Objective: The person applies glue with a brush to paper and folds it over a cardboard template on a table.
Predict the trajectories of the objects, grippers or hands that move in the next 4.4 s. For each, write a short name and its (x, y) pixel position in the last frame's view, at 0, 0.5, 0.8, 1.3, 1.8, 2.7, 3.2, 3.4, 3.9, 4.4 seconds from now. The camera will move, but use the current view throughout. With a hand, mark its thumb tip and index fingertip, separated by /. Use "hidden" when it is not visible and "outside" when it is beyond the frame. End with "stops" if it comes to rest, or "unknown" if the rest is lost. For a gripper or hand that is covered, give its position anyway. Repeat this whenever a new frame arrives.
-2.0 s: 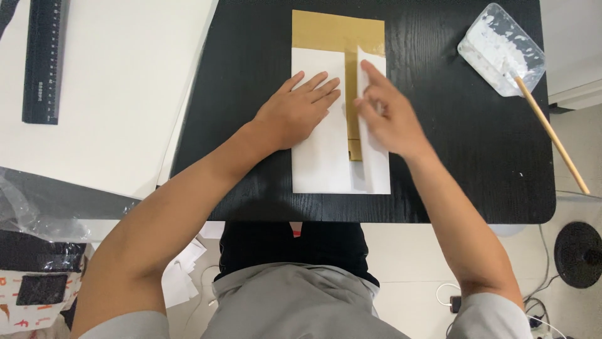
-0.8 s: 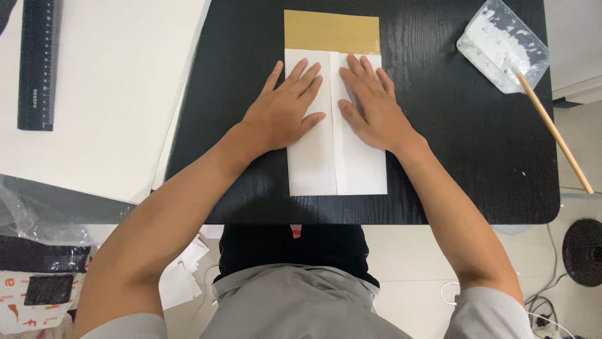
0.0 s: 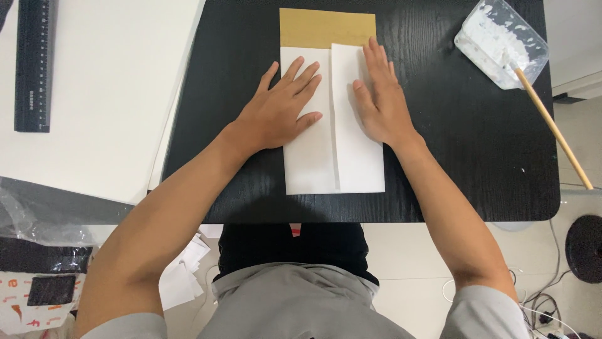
white paper sheet: (333, 121) (356, 123) (357, 123) (358, 125) (358, 124) (357, 125) (357, 125) (358, 125) stops
left hand: (318, 114)/(318, 77) (320, 113)/(323, 78) (321, 115)/(322, 80) (323, 117)/(324, 83) (323, 119)/(324, 86) (324, 120)/(324, 87) (323, 121)/(323, 87) (324, 120)/(324, 87) (324, 120)/(331, 87) (324, 123)/(331, 88)
right hand: (358, 81)/(367, 43) (421, 67)/(456, 30) (431, 82)/(426, 79) (395, 101)/(388, 108) (392, 100)/(385, 109) (390, 100)/(384, 112) (390, 101)/(384, 112) (391, 101)/(383, 112) (402, 94)/(425, 63) (425, 90)/(445, 94)

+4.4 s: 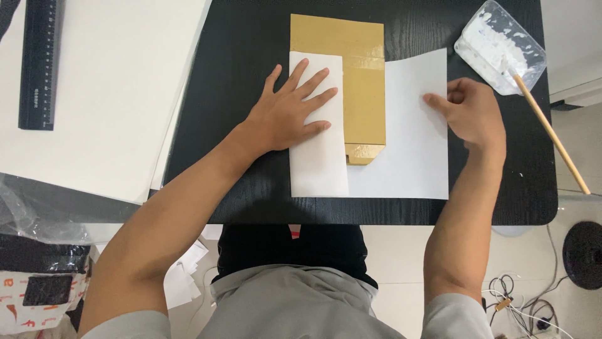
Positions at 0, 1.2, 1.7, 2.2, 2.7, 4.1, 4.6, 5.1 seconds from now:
white paper sheet: (365, 127) (340, 125) (339, 125) (338, 119) stops
brown cardboard template: (344, 87) (338, 86) (336, 86) (332, 81) stops
left hand: (327, 125)/(334, 91) (329, 120)/(336, 84) (328, 120)/(336, 85) (298, 104)/(308, 79) (283, 200)/(305, 173) (291, 233)/(300, 213) (324, 100)/(332, 92) (323, 98)/(335, 87)
right hand: (427, 94)/(447, 98) (341, 103)/(340, 93) (338, 102)/(334, 69) (335, 96)/(329, 63) (334, 96)/(328, 65) (332, 97)/(326, 65) (331, 96)/(335, 59) (344, 93)/(362, 57)

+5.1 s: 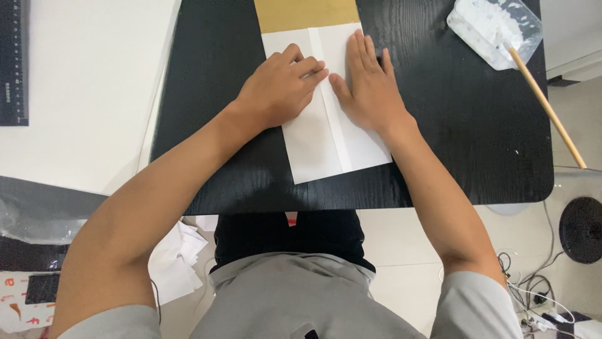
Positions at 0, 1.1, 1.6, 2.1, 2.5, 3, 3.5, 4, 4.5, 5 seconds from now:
white paper sheet: (326, 102) (324, 100) (325, 100) (326, 100) (349, 96) (348, 101) (343, 99) (339, 99) stops
brown cardboard template: (317, 60) (314, 60) (316, 58) (317, 58) (323, 57) (318, 62) (309, 59) (305, 56) (298, 54) (299, 56)
wooden glue brush: (544, 102) (544, 102) (544, 102) (544, 102) (544, 102) (544, 102) (544, 102) (544, 102) (585, 11) outside
left hand: (313, 80)/(325, 68) (306, 80)/(318, 69) (308, 81)/(319, 71) (310, 81)/(321, 69) (308, 83)/(320, 61) (315, 64)/(315, 73) (310, 72)/(340, 77) (299, 67)/(339, 72) (340, 98)/(349, 65) (343, 103)/(347, 65)
right hand: (335, 74)/(353, 35) (363, 197)/(388, 152) (359, 198)/(372, 159) (358, 194)/(369, 161) (385, 179)/(410, 145) (391, 174)/(410, 150) (385, 176)/(407, 148) (469, 127)/(502, 118) outside/(599, 15) outside

